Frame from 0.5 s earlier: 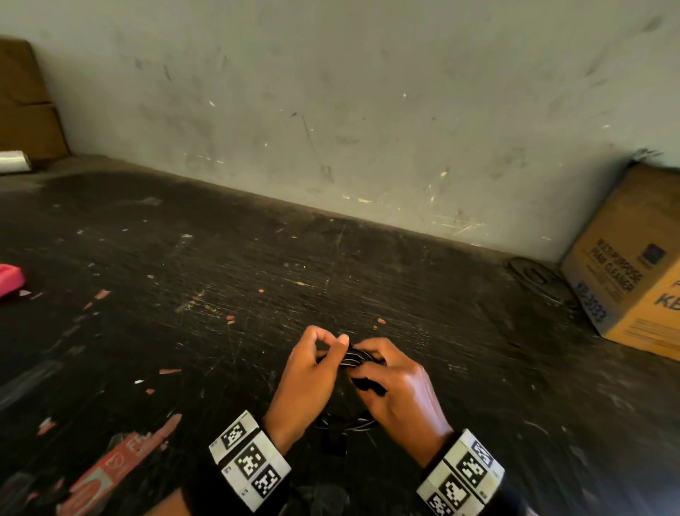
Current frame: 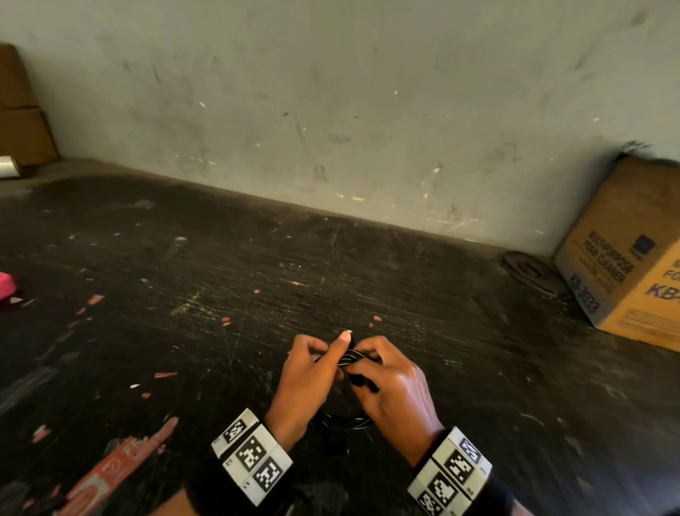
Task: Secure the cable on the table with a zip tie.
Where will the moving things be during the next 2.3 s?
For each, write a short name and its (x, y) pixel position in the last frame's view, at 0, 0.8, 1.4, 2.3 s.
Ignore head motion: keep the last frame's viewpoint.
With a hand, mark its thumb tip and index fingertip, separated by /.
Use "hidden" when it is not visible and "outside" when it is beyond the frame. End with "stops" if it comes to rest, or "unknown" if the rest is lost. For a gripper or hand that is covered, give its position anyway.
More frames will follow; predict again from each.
coiled black cable: (344, 388) (340, 401) (366, 416) (385, 450)
left hand: (346, 332)/(335, 346) (348, 356)/(352, 364) (370, 377)/(373, 373) (350, 447)/(352, 427)
right hand: (350, 381)/(343, 376) (350, 373)/(351, 368) (381, 381)/(386, 372) (415, 465)/(416, 449)

